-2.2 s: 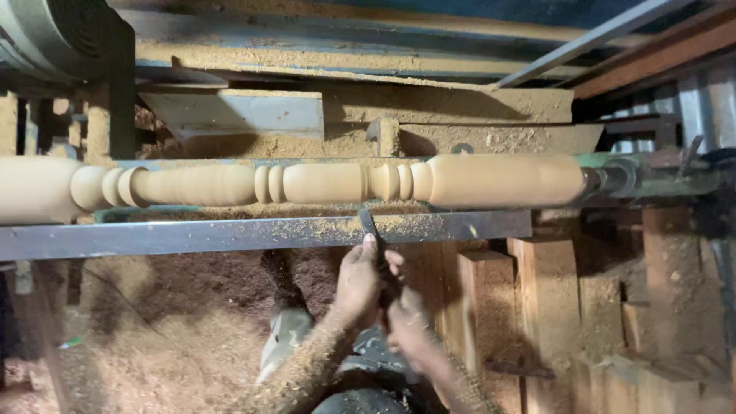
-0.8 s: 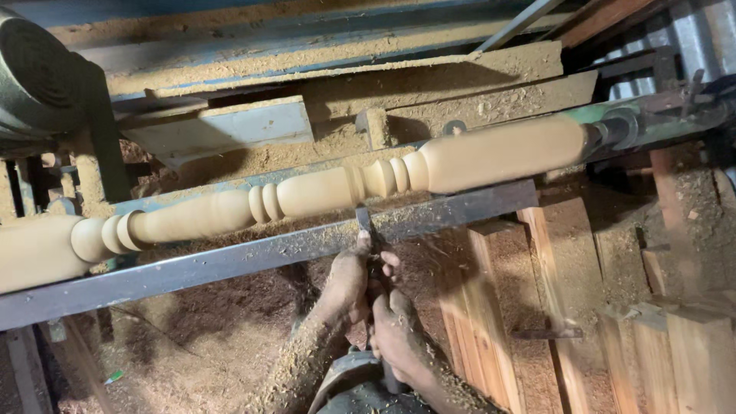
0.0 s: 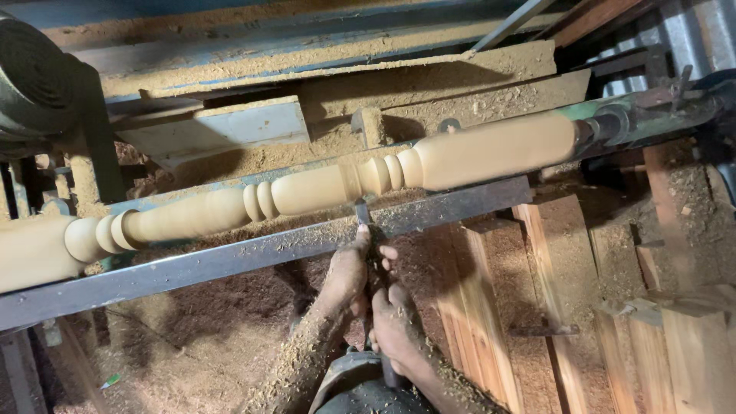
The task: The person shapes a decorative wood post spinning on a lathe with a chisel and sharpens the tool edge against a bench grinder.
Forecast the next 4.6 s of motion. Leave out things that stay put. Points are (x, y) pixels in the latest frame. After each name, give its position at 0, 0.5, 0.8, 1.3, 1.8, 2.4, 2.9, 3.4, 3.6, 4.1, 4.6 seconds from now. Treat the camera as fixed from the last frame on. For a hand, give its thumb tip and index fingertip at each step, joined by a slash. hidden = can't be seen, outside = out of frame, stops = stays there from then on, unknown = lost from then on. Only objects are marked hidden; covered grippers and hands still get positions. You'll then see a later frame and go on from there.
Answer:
narrow turning chisel with dark handle: (375, 282) (389, 275) (372, 278) (370, 281) (397, 278) (382, 280) (370, 282) (368, 281) (369, 280) (375, 279) (383, 277)
left hand: (359, 232)/(377, 240) (358, 224)/(393, 241) (353, 229)/(379, 242) (361, 227)/(382, 242) (366, 224)/(396, 239) (361, 227)/(385, 237) (369, 228)/(382, 247) (368, 229)/(383, 252) (369, 228)/(381, 249) (372, 225)/(389, 243) (373, 225)/(392, 249)
right hand: (378, 288)/(367, 298) (391, 272)/(381, 284) (375, 282)/(364, 293) (373, 284)/(365, 303) (398, 269)/(388, 288) (382, 278)/(372, 297) (373, 290)/(360, 286) (370, 277)/(352, 289) (372, 274)/(349, 289) (375, 276)/(358, 289) (382, 280)/(369, 285)

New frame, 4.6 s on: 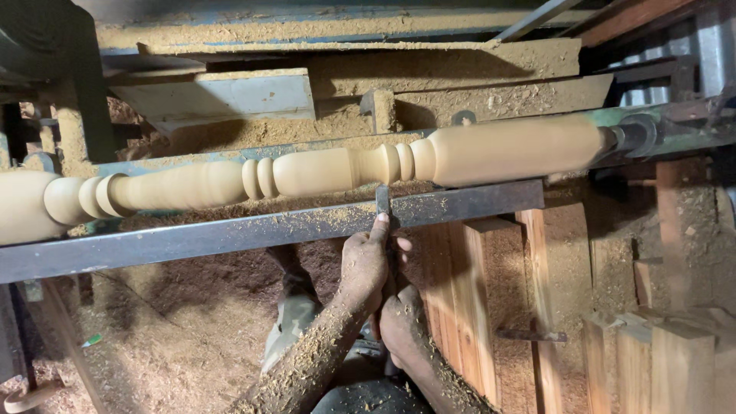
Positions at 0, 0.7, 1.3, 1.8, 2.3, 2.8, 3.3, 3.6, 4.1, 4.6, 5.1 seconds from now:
narrow turning chisel with dark handle: (386, 270) (398, 269) (404, 258) (369, 276) (353, 276) (353, 282) (378, 267) (365, 273) (352, 281) (360, 276) (352, 282)
left hand: (381, 216)/(399, 243) (380, 212)/(403, 238) (364, 218)/(388, 225) (343, 220)/(375, 242) (335, 219)/(356, 236) (343, 215)/(368, 245) (342, 212)/(380, 230) (342, 212)/(373, 236) (349, 218)/(372, 256) (335, 218)/(366, 239) (343, 221)/(361, 242)
right hand: (385, 273)/(370, 277) (398, 278)/(390, 287) (408, 257)/(405, 280) (372, 276)/(356, 286) (358, 284)/(351, 292) (356, 285)/(344, 301) (381, 260)/(369, 274) (374, 277)/(362, 281) (355, 284)/(347, 287) (365, 269)/(355, 290) (354, 291)/(347, 299)

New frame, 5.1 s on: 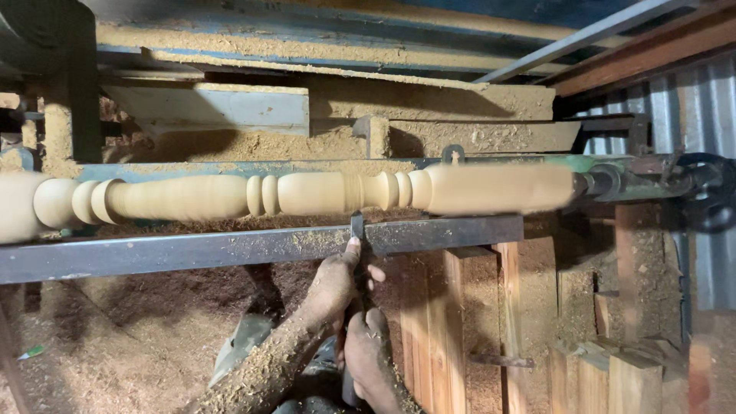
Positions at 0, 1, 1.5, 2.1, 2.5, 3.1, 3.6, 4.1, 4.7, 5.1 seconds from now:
narrow turning chisel with dark handle: (355, 302) (370, 300) (371, 297) (372, 297) (343, 305) (352, 304) (340, 309) (382, 287) (339, 310) (386, 290)
left hand: (352, 242)/(369, 263) (371, 239)/(387, 262) (366, 234)/(389, 255) (343, 244)/(375, 269) (334, 241)/(354, 259) (327, 243)/(355, 259) (340, 243)/(357, 263) (345, 233)/(374, 253) (343, 245)/(363, 270) (348, 235)/(375, 251)
right hand: (356, 311)/(347, 318) (371, 299)/(353, 314) (373, 302)/(362, 309) (375, 294)/(363, 306) (345, 309)/(331, 315) (359, 298)/(346, 313) (343, 314)/(329, 324) (385, 288)/(377, 296) (339, 317)/(329, 320) (385, 287)/(375, 296)

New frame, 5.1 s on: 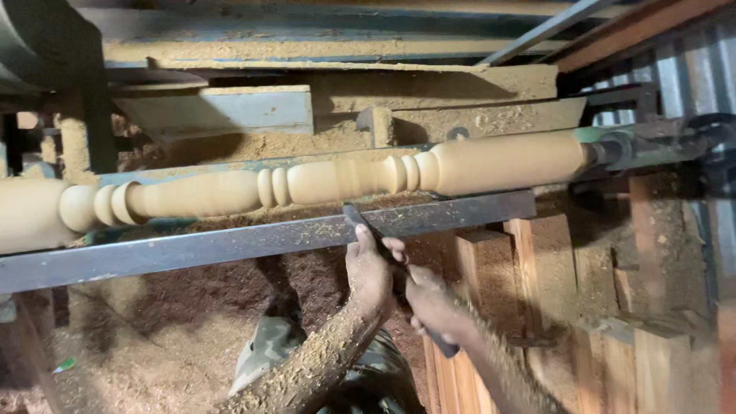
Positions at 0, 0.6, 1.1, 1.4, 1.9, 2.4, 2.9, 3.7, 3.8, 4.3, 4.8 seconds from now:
narrow turning chisel with dark handle: (398, 277) (364, 293) (398, 276) (377, 289) (389, 285) (372, 295) (399, 281) (380, 290) (375, 291) (350, 290) (349, 292)
left hand: (356, 226)/(383, 240) (365, 232)/(383, 255) (360, 224)/(389, 242) (359, 228)/(383, 244) (362, 225)/(394, 250) (361, 229)/(381, 239) (372, 230)/(407, 242) (364, 241)/(385, 247) (350, 245)/(371, 247) (325, 233)/(350, 245) (326, 234)/(354, 258)
right hand: (397, 274)/(387, 284) (362, 308)/(353, 313) (404, 282)/(398, 288) (382, 297)/(373, 305) (394, 290)/(387, 299) (376, 300)/(368, 302) (402, 271)/(388, 284) (382, 291)/(371, 307) (378, 287)/(370, 305) (352, 279)/(340, 304) (352, 283)/(342, 308)

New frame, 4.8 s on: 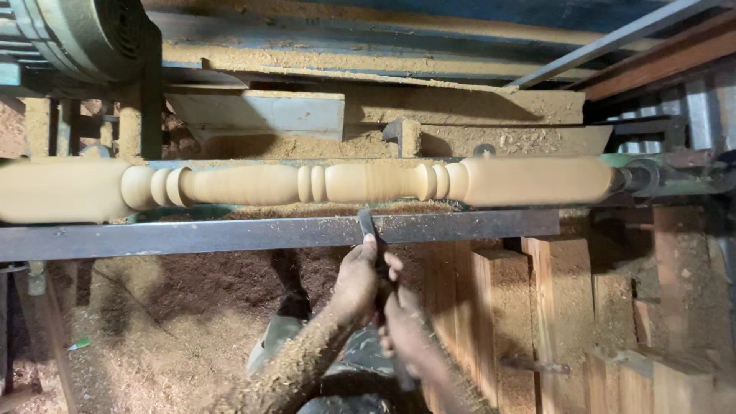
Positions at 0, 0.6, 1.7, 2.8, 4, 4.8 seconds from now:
narrow turning chisel with dark handle: (384, 294) (371, 298) (378, 295) (406, 295) (439, 291) (445, 297)
left hand: (366, 236)/(392, 261) (371, 237)/(391, 257) (377, 239)/(395, 261) (401, 236)/(410, 257) (410, 231)/(434, 259) (419, 235)/(443, 265)
right hand: (387, 286)/(375, 309) (371, 297)/(354, 312) (377, 306)/(369, 314) (390, 298)/(373, 304) (433, 291)/(425, 302) (425, 305)/(415, 306)

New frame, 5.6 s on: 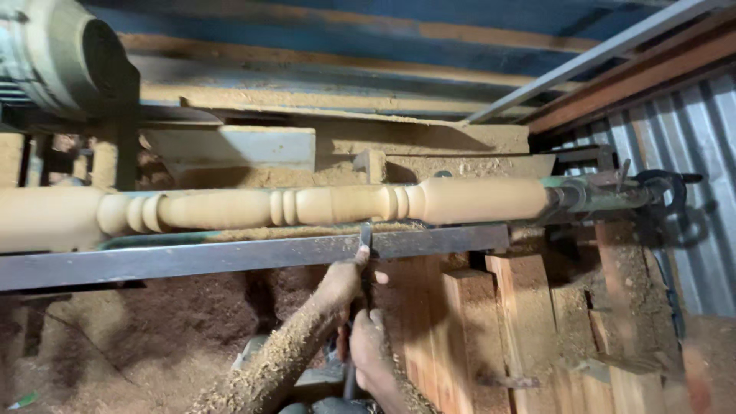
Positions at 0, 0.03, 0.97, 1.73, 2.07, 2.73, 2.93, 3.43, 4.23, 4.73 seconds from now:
narrow turning chisel with dark handle: (359, 306) (357, 305) (131, 355) (100, 350) outside outside stops
left hand: (362, 248)/(378, 269) (361, 249)/(378, 270) (133, 376)/(135, 376) outside outside outside outside outside outside outside
right hand: (360, 308)/(353, 314) (359, 308)/(351, 315) (214, 352)/(233, 339) (162, 320)/(177, 302) outside outside outside outside outside outside

